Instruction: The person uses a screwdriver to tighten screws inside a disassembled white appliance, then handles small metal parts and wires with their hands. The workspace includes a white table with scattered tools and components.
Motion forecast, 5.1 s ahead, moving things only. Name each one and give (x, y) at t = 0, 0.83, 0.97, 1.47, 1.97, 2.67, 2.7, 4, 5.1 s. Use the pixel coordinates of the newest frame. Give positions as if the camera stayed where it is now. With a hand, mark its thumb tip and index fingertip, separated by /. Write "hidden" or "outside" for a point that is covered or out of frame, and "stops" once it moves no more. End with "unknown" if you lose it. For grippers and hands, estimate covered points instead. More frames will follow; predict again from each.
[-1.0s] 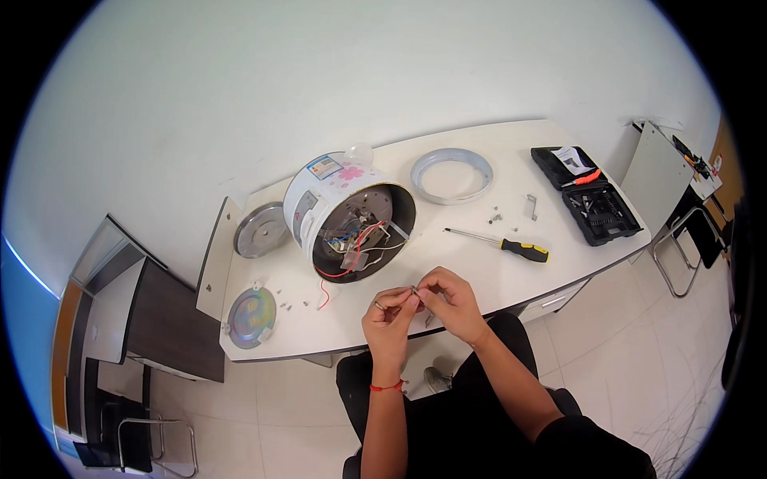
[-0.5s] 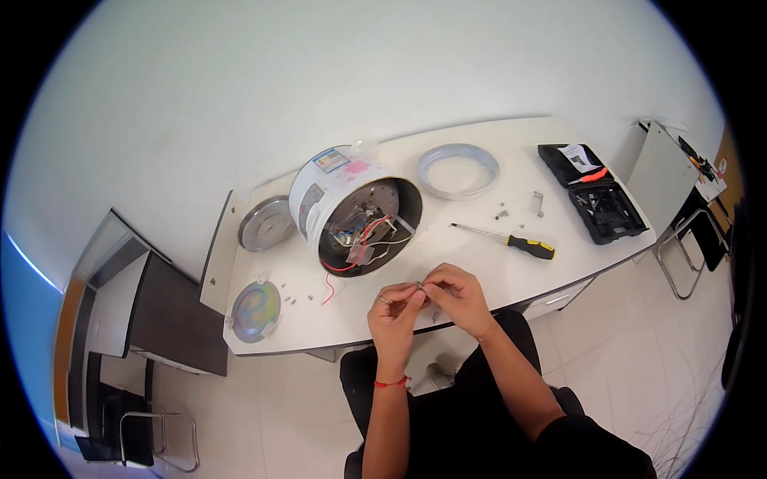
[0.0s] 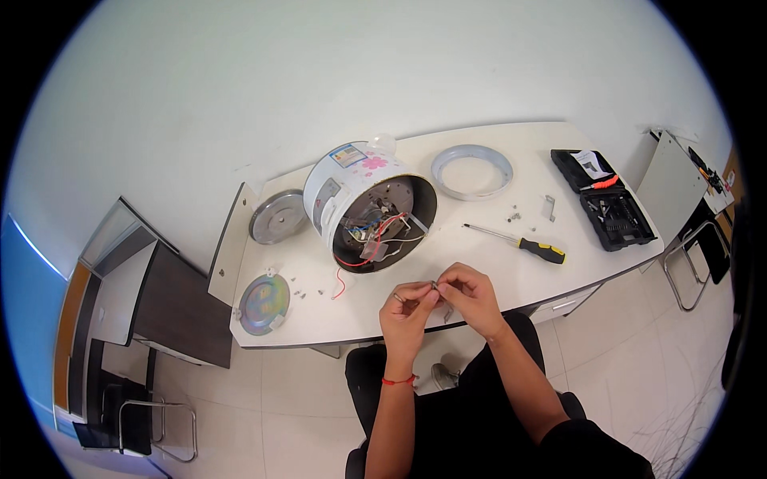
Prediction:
small silver metal bracket: (434, 286) (448, 306) (448, 328) (457, 358) (464, 365) (461, 371) (461, 371) (462, 380) (461, 382)
left hand: (431, 294)/(428, 288) (444, 315)/(441, 310) (447, 335)/(442, 329) (453, 364)/(449, 357) (459, 371)/(457, 364) (457, 375)/(453, 369) (457, 376)/(453, 369) (459, 388)/(455, 380) (460, 391)/(456, 385)
right hand: (440, 287)/(438, 288) (449, 305)/(452, 305) (450, 327)/(452, 325) (461, 358)/(460, 355) (468, 363)/(466, 363) (464, 369)/(461, 366) (464, 369)/(462, 366) (463, 379)/(468, 372) (466, 383)/(461, 378)

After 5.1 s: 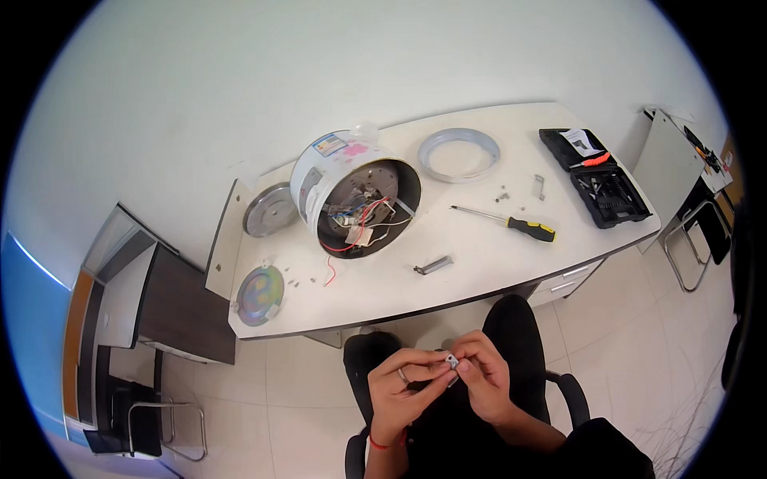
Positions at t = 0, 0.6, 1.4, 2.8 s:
small silver metal bracket: (451, 363) (445, 357) (418, 287) (411, 264)
left hand: (450, 373)/(445, 366) (444, 369)/(437, 362) (423, 296)/(407, 283) (417, 273)/(405, 260)
right hand: (456, 364)/(451, 359) (450, 360)/(449, 356) (557, 217)/(559, 216) (428, 263)/(422, 256)

